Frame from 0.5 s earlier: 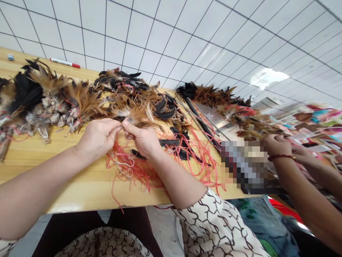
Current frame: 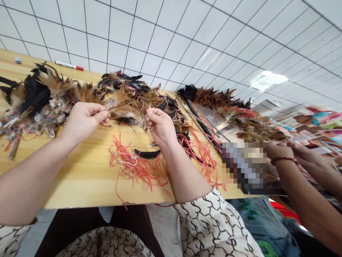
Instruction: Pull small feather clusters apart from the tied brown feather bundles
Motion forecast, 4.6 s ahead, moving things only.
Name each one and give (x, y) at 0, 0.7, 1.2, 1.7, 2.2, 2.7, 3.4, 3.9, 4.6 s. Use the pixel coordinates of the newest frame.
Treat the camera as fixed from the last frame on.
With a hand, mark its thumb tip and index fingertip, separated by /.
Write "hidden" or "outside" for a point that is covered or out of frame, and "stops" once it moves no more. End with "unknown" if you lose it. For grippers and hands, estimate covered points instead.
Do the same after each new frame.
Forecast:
brown feather bunch: (122, 104) (112, 93) (116, 101) (127, 109) (126, 110) (121, 108) (117, 105) (125, 110) (129, 113)
left hand: (108, 114)/(109, 121) (105, 107)/(104, 110) (115, 112)/(115, 117) (127, 125)/(123, 130) (122, 127)/(121, 133) (115, 123)/(117, 126) (115, 121)/(117, 123) (128, 123)/(122, 128) (125, 130)/(122, 135)
right hand: (144, 112)/(148, 114) (108, 125)/(106, 127) (123, 118)/(127, 121) (121, 119)/(126, 125) (130, 113)/(135, 120) (154, 127)/(154, 127) (143, 115)/(151, 121) (118, 122)/(127, 129) (115, 127)/(121, 129)

